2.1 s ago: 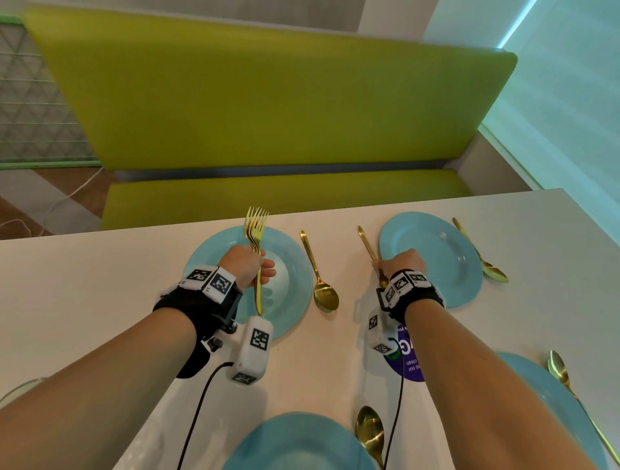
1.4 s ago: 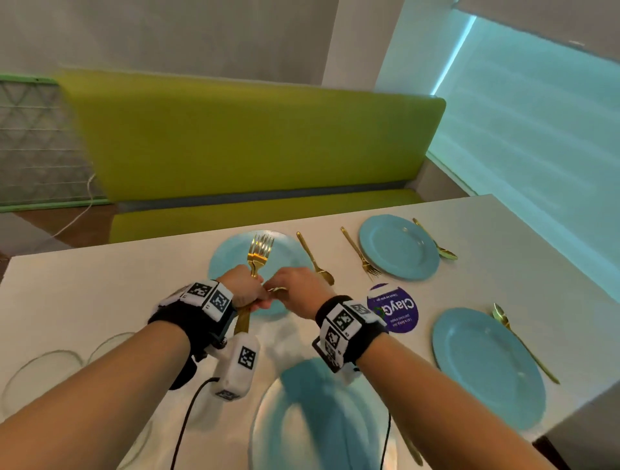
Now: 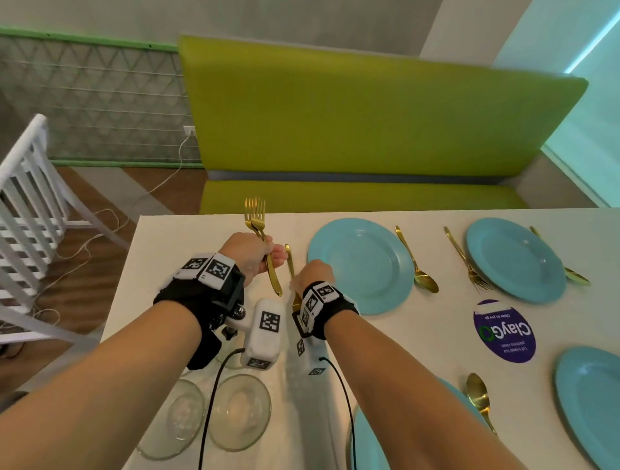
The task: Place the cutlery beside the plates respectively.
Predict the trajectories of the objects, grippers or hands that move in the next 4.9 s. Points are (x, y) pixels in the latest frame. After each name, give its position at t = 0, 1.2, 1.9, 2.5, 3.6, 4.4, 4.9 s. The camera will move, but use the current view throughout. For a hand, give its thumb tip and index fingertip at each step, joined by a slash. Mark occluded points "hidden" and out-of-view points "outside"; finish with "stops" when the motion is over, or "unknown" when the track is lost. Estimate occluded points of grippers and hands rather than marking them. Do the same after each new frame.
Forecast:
gold fork: (263, 242) (269, 247) (412, 379) (558, 453) (560, 426) (579, 447) (579, 447)
gold fork: (263, 244) (270, 250) (402, 361) (445, 382) (459, 388) (454, 403) (423, 459)
left hand: (271, 243)/(274, 241) (276, 246)/(284, 252) (415, 375)/(431, 386) (459, 383)/(475, 393) (476, 394)/(486, 404) (471, 404)/(474, 407) (434, 462)/(441, 454)
right hand: (300, 277)/(304, 275) (299, 253)/(315, 266) (405, 375)/(411, 395) (556, 450)/(552, 455) (559, 437)/(580, 439) (538, 432)/(545, 439) outside

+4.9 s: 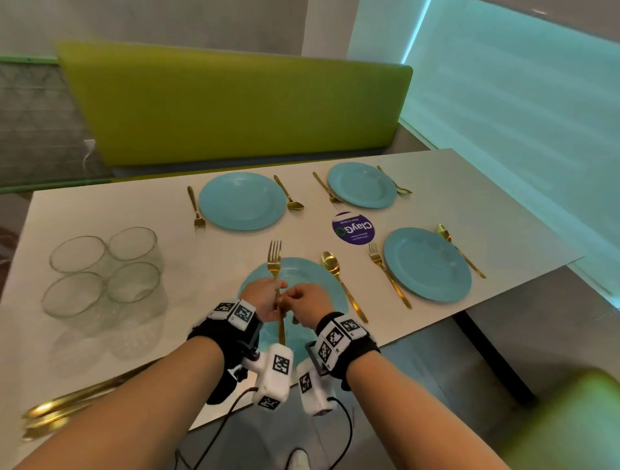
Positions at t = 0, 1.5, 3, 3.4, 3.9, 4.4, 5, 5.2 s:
gold fork: (278, 291) (179, 340) (146, 367) (119, 346) stops
gold knife: hidden (169, 367) (146, 360) (176, 336) (204, 324) (215, 320) stops
gold knife: hidden (169, 367) (146, 360) (176, 336) (190, 322) (169, 293) stops
gold knife: hidden (169, 367) (146, 360) (176, 336) (190, 322) (169, 293) stops
gold knife: (82, 399) (82, 399) (116, 377) (146, 352) (159, 335) (134, 301) (143, 298) (140, 298)
left hand: (282, 286)/(289, 285) (177, 318)/(180, 318) (107, 371)/(117, 370) (163, 362)/(159, 359) (196, 338)/(199, 341) (177, 308)/(172, 313) stops
right hand: (280, 297)/(282, 306) (233, 332)/(251, 330) (224, 354)/(240, 354) (195, 351)/(214, 357) (203, 322)/(201, 336) (218, 330)/(226, 333) (226, 323)/(230, 326) (226, 324)/(231, 328)

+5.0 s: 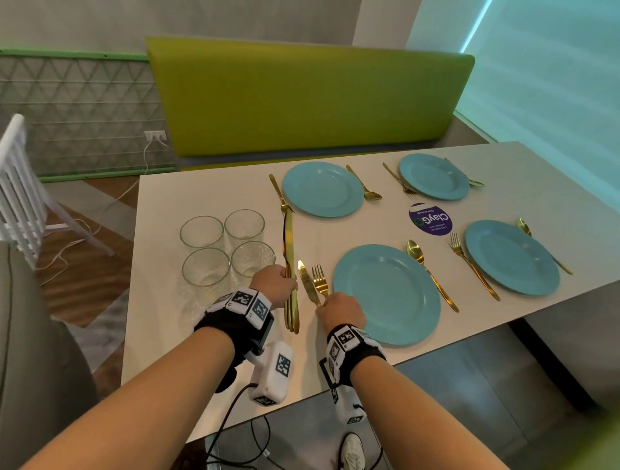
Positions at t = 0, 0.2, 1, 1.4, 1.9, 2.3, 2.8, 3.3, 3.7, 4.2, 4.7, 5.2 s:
gold knife: (290, 271) (290, 271) (295, 269) (353, 263) (438, 245) (452, 261) (449, 260) (450, 259) (452, 257) stops
gold knife: (290, 271) (290, 271) (295, 269) (349, 260) (415, 232) (413, 222) (412, 219) (405, 217) (403, 217) (404, 217) (405, 219) (416, 200)
gold knife: (290, 271) (290, 271) (295, 269) (348, 260) (413, 232) (411, 222) (411, 219) (403, 218) (401, 218) (403, 218) (391, 209) (366, 184)
left hand: (297, 284)/(296, 285) (298, 285)/(297, 287) (302, 285)/(300, 287) (355, 277)/(354, 278) (421, 248)/(423, 247) (421, 235)/(422, 233) (421, 230)/(421, 230) (413, 227)/(407, 229) (412, 229)/(406, 229) (412, 229)/(410, 230) (407, 226)/(397, 225) (372, 186)/(377, 193)
right hand: (325, 303)/(326, 307) (325, 304)/(327, 308) (329, 286)/(332, 293) (355, 267)/(353, 273) (438, 251)/(443, 252) (459, 263)/(459, 266) (464, 263)/(461, 268) (466, 264)/(466, 269) (468, 264)/(468, 269) (468, 259)/(466, 265) (416, 218)/(406, 212) (422, 197)/(416, 200)

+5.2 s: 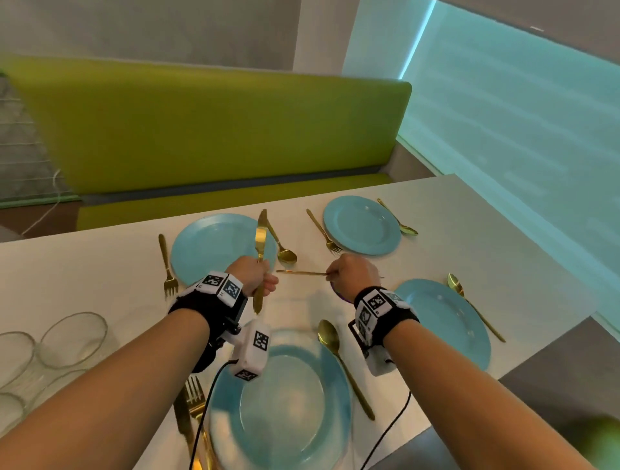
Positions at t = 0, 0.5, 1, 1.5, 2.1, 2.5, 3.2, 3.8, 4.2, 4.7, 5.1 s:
gold knife: (325, 274) (314, 231) (310, 225) (310, 224) (314, 237) stops
gold knife: (260, 260) (234, 232) (232, 231) (234, 234) (233, 235) (240, 245) (180, 269) (146, 256) (152, 254) (153, 254) (159, 273)
left hand: (267, 262)/(273, 271) (244, 234)/(246, 239) (242, 231)/(246, 236) (243, 235)/(247, 238) (237, 240)/(243, 245) (228, 262)/(222, 251) (116, 239)/(120, 244) (88, 239)/(85, 240) (86, 239)/(80, 238) (85, 244)/(84, 244) (80, 244)/(72, 244)
right hand: (330, 272)/(326, 272) (323, 235)/(325, 237) (316, 233)/(318, 239) (319, 231)/(318, 236) (300, 223)/(299, 225) (240, 269)/(232, 268) (174, 269)/(179, 272) (156, 257)/(150, 268) (156, 260)/(159, 264) (158, 258)/(162, 261) (144, 258)/(156, 262)

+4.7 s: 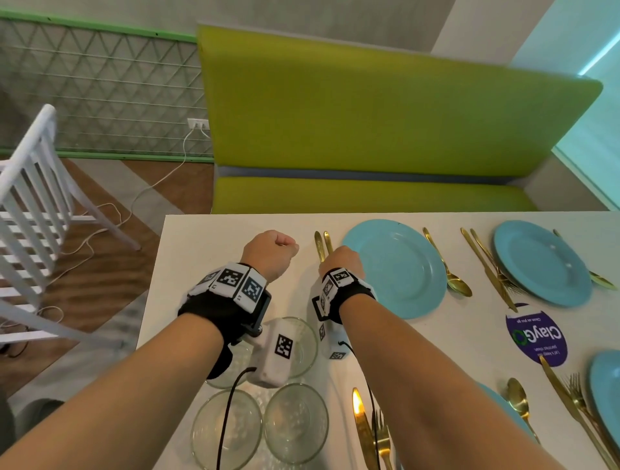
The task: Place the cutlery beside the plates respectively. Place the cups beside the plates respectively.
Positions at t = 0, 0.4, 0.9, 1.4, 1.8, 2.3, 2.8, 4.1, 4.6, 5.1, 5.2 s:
gold knife: (322, 254) (326, 278) stops
clear drinking glass: (295, 423) (295, 423) (295, 423) (295, 423) (295, 423) (298, 449) (372, 457) outside outside stops
clear drinking glass: (227, 429) (227, 429) (227, 429) (227, 429) (227, 429) (227, 430) (273, 441) (561, 301) (563, 299) (568, 310) (569, 314)
left hand: (296, 244)/(298, 245) (294, 245)/(296, 247) (310, 257)/(315, 256) (225, 380)/(195, 345) outside/(177, 406) (254, 459)/(206, 396) outside/(252, 412) (580, 334)/(530, 282) (585, 330)/(538, 282) (591, 342)/(546, 294) (592, 346)/(547, 297)
right hand: (332, 261)/(331, 263) (322, 260)/(334, 266) (349, 319)/(355, 314) (321, 469)/(331, 377) outside/(323, 373) (280, 462)/(305, 383) (345, 466)/(367, 398) outside outside outside outside

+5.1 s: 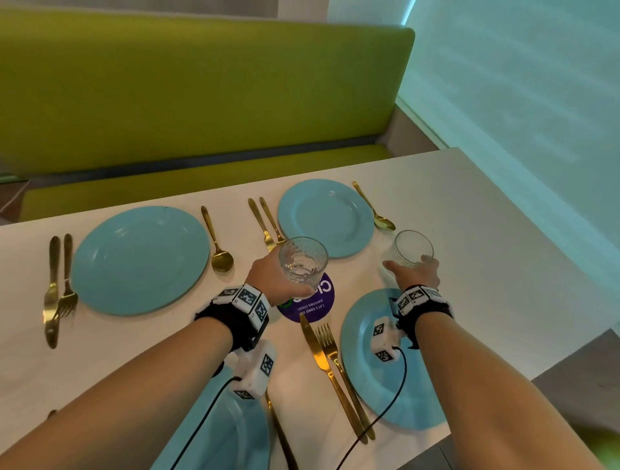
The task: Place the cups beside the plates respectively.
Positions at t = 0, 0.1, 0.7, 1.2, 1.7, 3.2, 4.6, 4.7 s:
clear drinking glass: (302, 264) (305, 267) (315, 278) stops
clear drinking glass: outside outside outside outside outside outside (241, 307) (241, 307)
clear drinking glass: outside outside outside outside outside outside (110, 328) (109, 328)
left hand: (317, 291)/(294, 251) (319, 294)/(297, 254) (322, 307)/(305, 263) (299, 310)/(266, 255) (70, 373)/(81, 343) outside (111, 367)/(102, 308) (110, 367)/(102, 309)
right hand: (385, 260)/(422, 259) (386, 263)/(424, 261) (396, 285)/(433, 266) (392, 306)/(444, 283) (185, 375)/(224, 339) outside/(24, 336) (217, 324)/(268, 303) (217, 323)/(270, 303)

